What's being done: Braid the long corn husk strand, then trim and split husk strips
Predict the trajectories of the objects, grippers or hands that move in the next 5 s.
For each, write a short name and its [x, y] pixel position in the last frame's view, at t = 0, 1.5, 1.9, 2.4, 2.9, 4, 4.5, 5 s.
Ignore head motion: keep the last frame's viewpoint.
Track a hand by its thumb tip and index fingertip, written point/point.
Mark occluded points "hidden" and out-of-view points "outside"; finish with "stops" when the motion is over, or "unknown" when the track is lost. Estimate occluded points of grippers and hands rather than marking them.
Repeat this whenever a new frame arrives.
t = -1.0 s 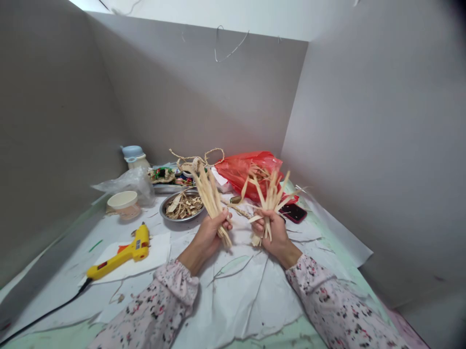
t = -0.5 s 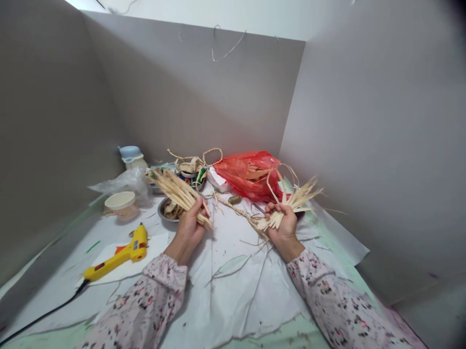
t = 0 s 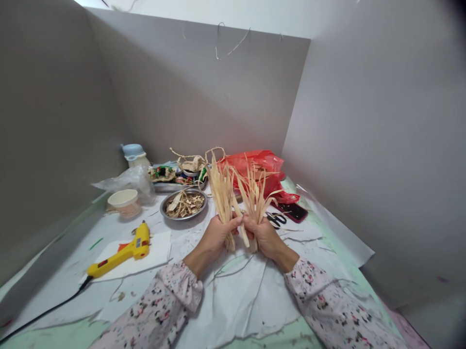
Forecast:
bunch of corn husk strips: [224, 204] [227, 199] [222, 201] [213, 201] [219, 206] [221, 208] [225, 205] [226, 207]
left hand: [243, 219]/[241, 221] [246, 222]/[242, 222] [238, 214]/[236, 215] [229, 212]/[230, 211] [235, 216]/[240, 212] [240, 217]/[237, 219] [244, 220]/[238, 224] [242, 221]/[239, 219]
right hand: [244, 218]/[245, 226] [248, 214]/[247, 219] [252, 210]/[249, 214] [243, 214]/[242, 216] [236, 222]/[236, 224] [242, 223]/[247, 229] [244, 217]/[245, 223] [243, 216]/[246, 224]

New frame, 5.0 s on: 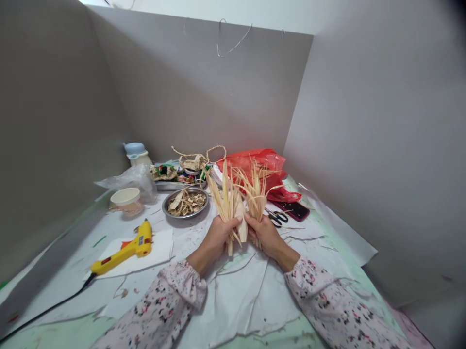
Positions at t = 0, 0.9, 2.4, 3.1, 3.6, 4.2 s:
bunch of corn husk strips: [227, 206] [227, 207] [228, 206] [191, 201] [220, 201] [228, 209]
bunch of thin corn husk strips: [256, 203] [255, 204] [255, 204] [290, 201] [264, 202] [254, 205]
left hand: [244, 219]/[240, 218] [246, 220]/[245, 222] [246, 221]/[244, 223] [211, 198]/[206, 201] [240, 212]/[235, 214] [245, 215]/[243, 226]
right hand: [245, 214]/[247, 222] [243, 219]/[246, 224] [243, 218]/[245, 225] [277, 204]/[277, 209] [252, 208]/[254, 219] [243, 219]/[245, 226]

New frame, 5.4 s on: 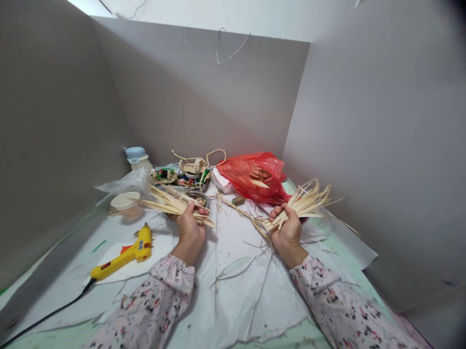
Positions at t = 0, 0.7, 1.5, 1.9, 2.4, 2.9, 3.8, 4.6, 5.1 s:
bunch of corn husk strips: [179, 206] [221, 205] [224, 207] [219, 205] [222, 207] [227, 210] [226, 209] [224, 205] [228, 208]
bunch of thin corn husk strips: [296, 207] [265, 207] [252, 204] [260, 203] [250, 205] [254, 206] [267, 205] [251, 206] [255, 206]
left hand: [195, 198]/[195, 205] [239, 218]/[238, 215] [242, 217]/[242, 212] [238, 214]/[237, 212] [242, 217]/[240, 216] [246, 222]/[242, 219] [240, 217]/[242, 217] [240, 216]/[240, 210] [246, 221]/[245, 217]
right hand: [283, 204]/[282, 210] [252, 214]/[250, 219] [239, 224]/[241, 227] [250, 215]/[248, 226] [239, 225]/[242, 231] [243, 220]/[247, 226] [257, 212]/[252, 220] [241, 224]/[244, 229] [243, 222]/[244, 223]

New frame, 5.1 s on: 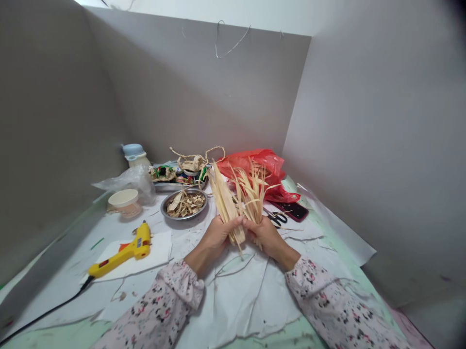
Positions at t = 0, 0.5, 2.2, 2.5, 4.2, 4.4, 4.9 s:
bunch of corn husk strips: [226, 206] [228, 206] [229, 209] [228, 208] [191, 197] [190, 195] [181, 192]
bunch of thin corn husk strips: [254, 204] [254, 203] [254, 204] [253, 204] [297, 206] [298, 204] [300, 202]
left hand: [245, 218]/[244, 214] [246, 218]/[243, 221] [245, 219]/[240, 228] [243, 218]/[240, 226] [206, 194]/[206, 192] [206, 196]/[204, 196] [202, 191]/[198, 194]
right hand: [242, 219]/[243, 221] [241, 220]/[242, 222] [244, 217]/[244, 227] [244, 217]/[244, 227] [282, 201]/[279, 204] [282, 202]/[279, 203] [285, 197]/[281, 203]

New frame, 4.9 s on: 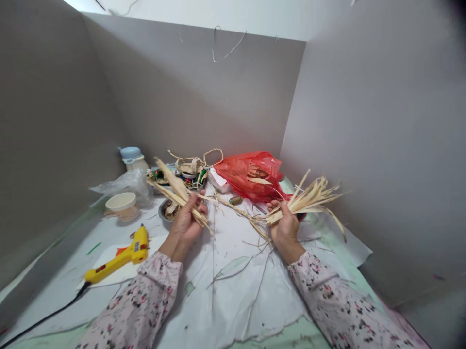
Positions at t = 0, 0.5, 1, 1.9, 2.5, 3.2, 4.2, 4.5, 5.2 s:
bunch of corn husk strips: [179, 196] [231, 208] [211, 202] [226, 207] [227, 209] [233, 209] [230, 209] [222, 209] [180, 197]
bunch of thin corn husk strips: [298, 204] [256, 205] [257, 207] [252, 203] [260, 204] [257, 204] [252, 206] [261, 205] [296, 209]
left hand: [200, 194]/[197, 197] [247, 229]/[245, 224] [228, 212]/[227, 210] [244, 228]/[242, 216] [241, 220]/[241, 224] [245, 223]/[246, 222] [242, 223]/[244, 226] [238, 216]/[240, 218] [192, 196]/[192, 200]
right hand: [282, 199]/[279, 205] [241, 223]/[241, 220] [240, 221]/[242, 226] [238, 221]/[239, 222] [247, 215]/[251, 225] [245, 216]/[247, 222] [240, 225]/[246, 233] [248, 220]/[249, 225] [285, 207]/[284, 213]

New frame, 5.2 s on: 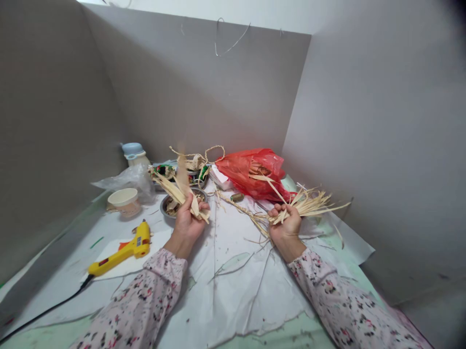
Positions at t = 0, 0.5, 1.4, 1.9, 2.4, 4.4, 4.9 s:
bunch of corn husk strips: [181, 193] [227, 203] [233, 206] [226, 206] [210, 202] [189, 196] [176, 193]
bunch of thin corn husk strips: [298, 207] [258, 202] [256, 203] [265, 200] [277, 199] hidden [302, 205]
left hand: [193, 192]/[193, 196] [240, 213]/[238, 214] [244, 217]/[250, 221] [239, 213]/[240, 217] [222, 203]/[220, 205] [200, 193]/[200, 196] [186, 188]/[187, 190]
right hand: [287, 204]/[286, 210] [248, 211]/[253, 220] [244, 218]/[251, 227] [255, 214]/[250, 219] [264, 202]/[262, 211] unknown

